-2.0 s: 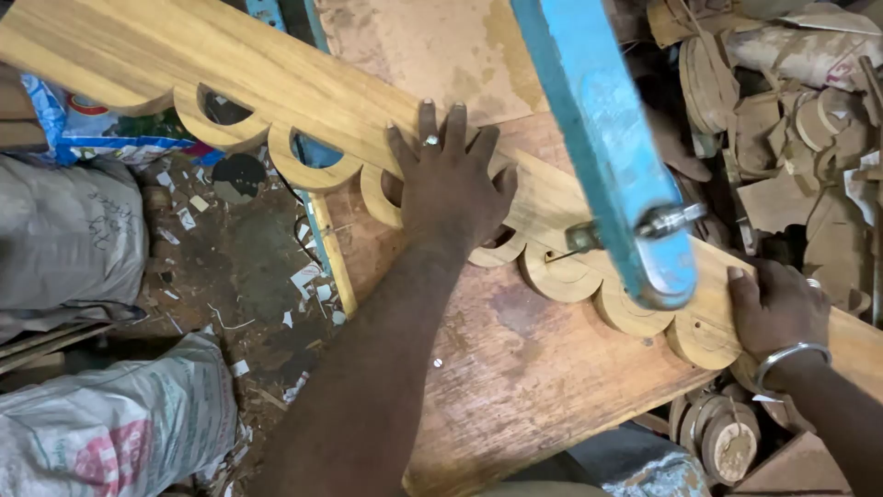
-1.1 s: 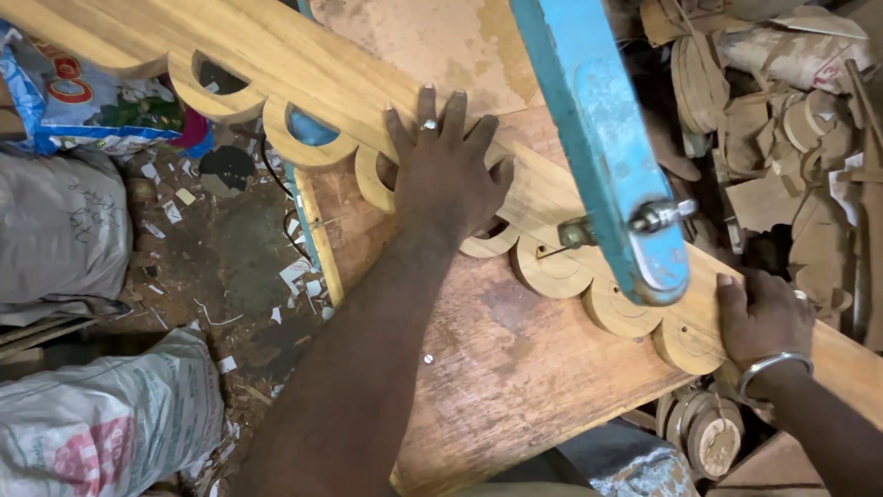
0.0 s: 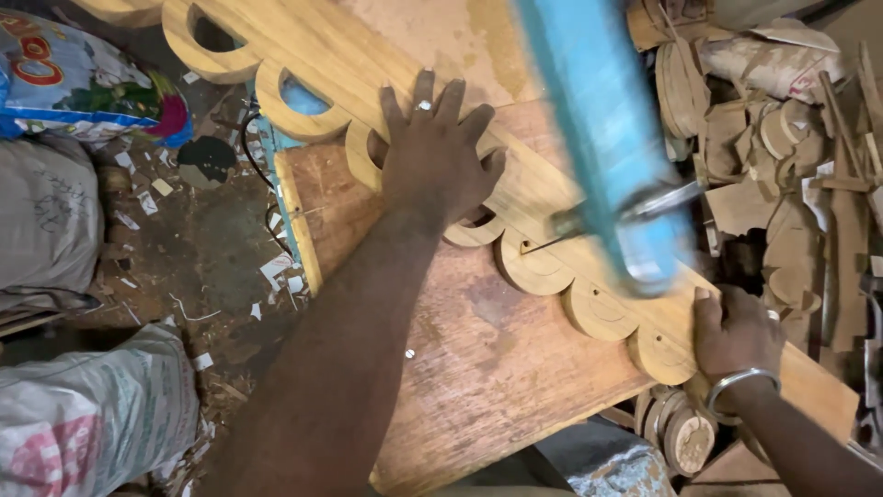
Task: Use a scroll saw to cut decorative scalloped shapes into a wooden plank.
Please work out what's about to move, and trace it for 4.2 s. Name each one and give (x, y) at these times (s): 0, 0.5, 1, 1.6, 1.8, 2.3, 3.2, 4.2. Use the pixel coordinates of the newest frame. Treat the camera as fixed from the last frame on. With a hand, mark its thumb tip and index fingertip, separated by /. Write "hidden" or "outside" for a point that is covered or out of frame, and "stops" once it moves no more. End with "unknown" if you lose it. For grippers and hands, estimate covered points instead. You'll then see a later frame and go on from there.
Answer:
left hand: (500, 153)/(482, 105) (501, 153)/(487, 107) (503, 166)/(491, 115) (508, 162)/(495, 113) (510, 161)/(496, 113) (510, 158)/(496, 111) (511, 156)/(500, 109) (517, 158)/(508, 115)
right hand: (704, 293)/(719, 291) (702, 306)/(715, 310) (695, 301)/(708, 320) (697, 309)/(708, 312) (697, 309)/(707, 312) (701, 310)/(713, 312) (696, 325)/(711, 336) (701, 337)/(720, 349)

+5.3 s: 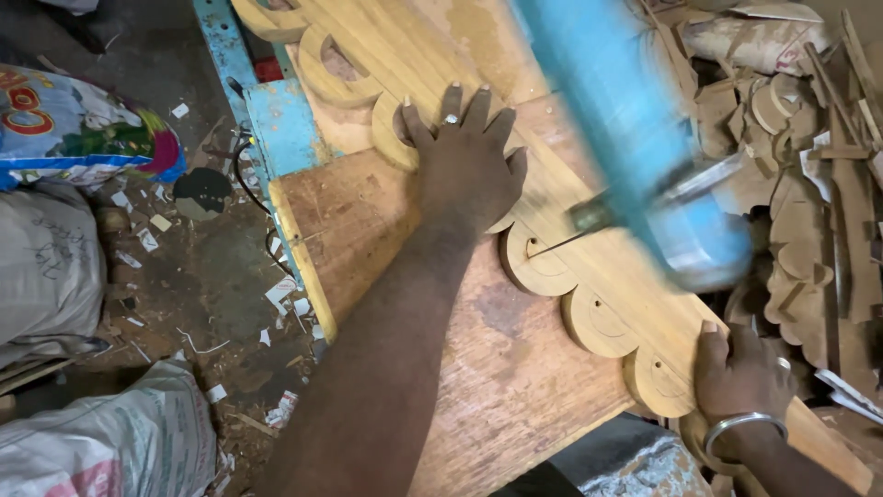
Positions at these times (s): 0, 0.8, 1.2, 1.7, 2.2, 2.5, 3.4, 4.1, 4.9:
right hand: (711, 328)/(726, 339) (707, 336)/(721, 340) (707, 340)/(723, 331) (703, 346)/(723, 335) (693, 361)/(712, 350) (675, 388)/(701, 373) (691, 414)/(704, 375) (687, 414)/(688, 376) (684, 411)/(685, 368)

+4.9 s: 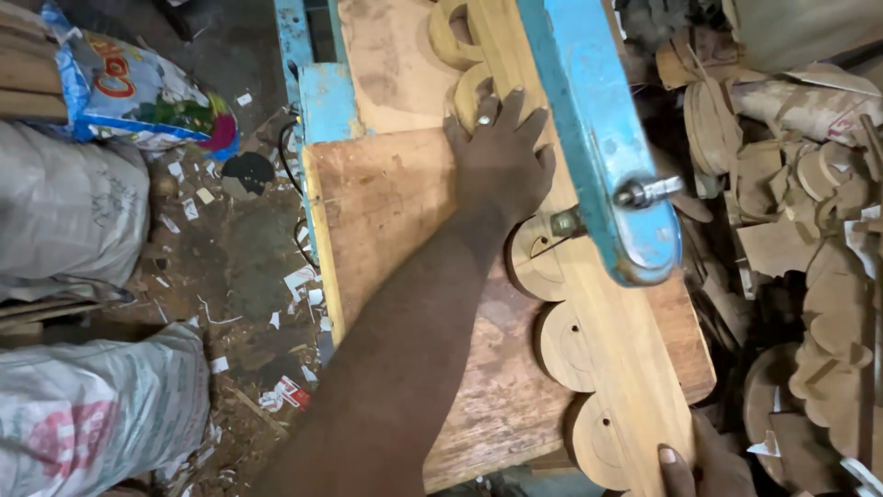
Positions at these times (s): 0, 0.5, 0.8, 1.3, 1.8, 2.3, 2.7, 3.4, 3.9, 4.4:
long wooden plank with scalloped edge: (563, 191) (558, 204) (579, 321) (563, 217) (575, 219) (568, 224) (568, 225) (569, 230) (563, 327) (551, 317)
left hand: (546, 152)/(540, 112) (549, 157)/(541, 118) (538, 166)/(534, 117) (555, 172)/(553, 125) (554, 174)/(555, 131) (557, 177)/(558, 138) (557, 175)/(562, 139) (562, 178)/(563, 143) (561, 184)/(551, 146) (552, 195)/(545, 142)
right hand: (671, 448)/(680, 406) (667, 446)/(674, 406) (646, 453)/(655, 412) (671, 472)/(704, 441) (659, 466)/(692, 433) (642, 483)/(674, 454) (623, 490)/(660, 461) (614, 492)/(655, 471) (622, 492)/(652, 461) (626, 477)/(645, 440)

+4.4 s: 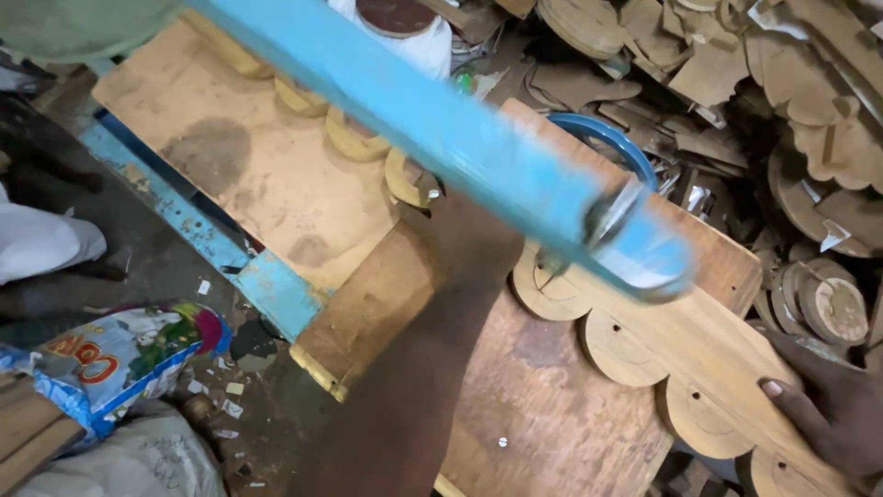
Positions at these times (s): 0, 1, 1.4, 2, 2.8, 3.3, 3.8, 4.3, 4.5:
long wooden plank with scalloped edge: (593, 293) (591, 283) (589, 282) (598, 279) (607, 290) (606, 294) (604, 283) (604, 276) (605, 275)
left hand: (517, 197)/(477, 154) (511, 190)/(483, 153) (521, 184)/(481, 153) (526, 173)/(456, 145) (523, 191)/(500, 169) (478, 235)/(464, 214) stops
right hand: (763, 383)/(754, 334) (752, 392)/(766, 352) (754, 407)/(769, 363) (760, 412)/(774, 369) (762, 419)/(783, 375) (760, 429)/(780, 383) (758, 436)/(784, 400) (748, 444)/(775, 407) (747, 448)/(781, 416)

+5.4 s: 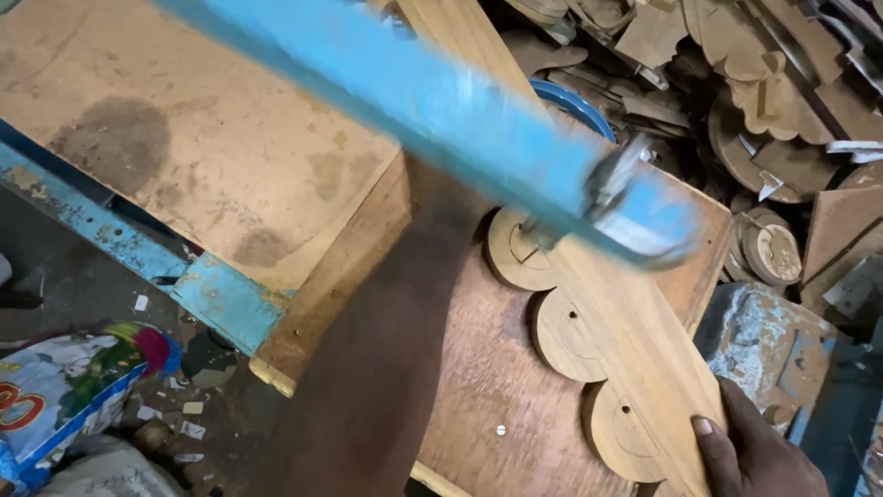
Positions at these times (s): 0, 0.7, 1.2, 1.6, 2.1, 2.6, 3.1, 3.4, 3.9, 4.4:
long wooden plank with scalloped edge: (573, 262) (567, 266) (560, 257) (554, 248) (559, 245) (566, 240) (565, 211) (567, 211) (566, 208) (555, 201)
left hand: (453, 216)/(445, 198) (457, 206)/(452, 188) (459, 203)/(458, 184) (497, 170)/(496, 145) (499, 159)/(501, 137) (509, 148)/(508, 130) (505, 150)/(509, 139) (504, 148)/(510, 147) (513, 142)/(515, 131) (516, 118)/(514, 91)
right hand: (702, 418)/(729, 380) (686, 433)/(717, 393) (662, 445)/(690, 406) (645, 446)/(673, 412) (635, 460)/(673, 403) (635, 457)/(675, 405) (622, 444)/(662, 387) (616, 433)/(658, 393) (620, 441)/(663, 398) (605, 449)/(650, 395)

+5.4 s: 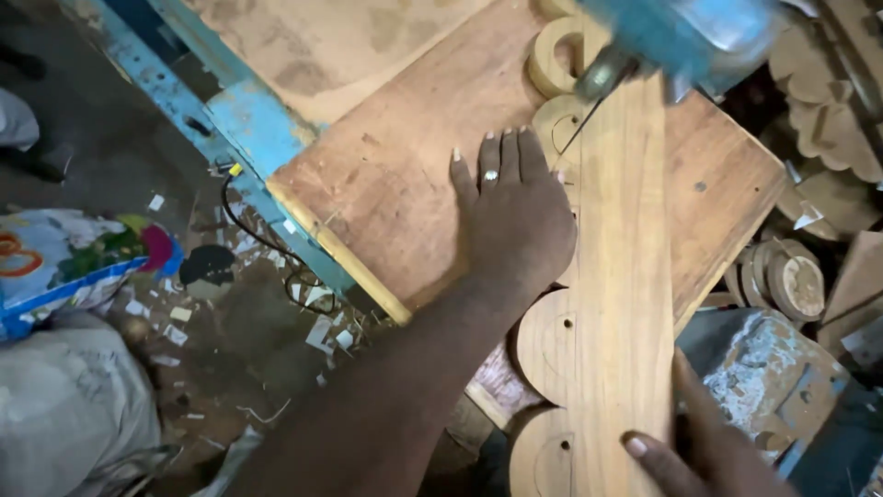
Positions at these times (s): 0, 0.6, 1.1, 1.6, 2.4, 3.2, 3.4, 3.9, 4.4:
long wooden plank with scalloped edge: (621, 117) (629, 121) (618, 115) (607, 108) (622, 126) (610, 108) (617, 117) (626, 95) (627, 95)
left hand: (560, 185)/(522, 132) (560, 170)/(527, 120) (690, 342)/(665, 265) (662, 473)/(644, 455) (639, 462)/(594, 377) (590, 403)/(574, 347) (601, 399)/(584, 347) (665, 396)/(577, 331) (655, 393)/(572, 331)
right hand: (651, 419)/(678, 349) (593, 69)/(591, 62) unknown

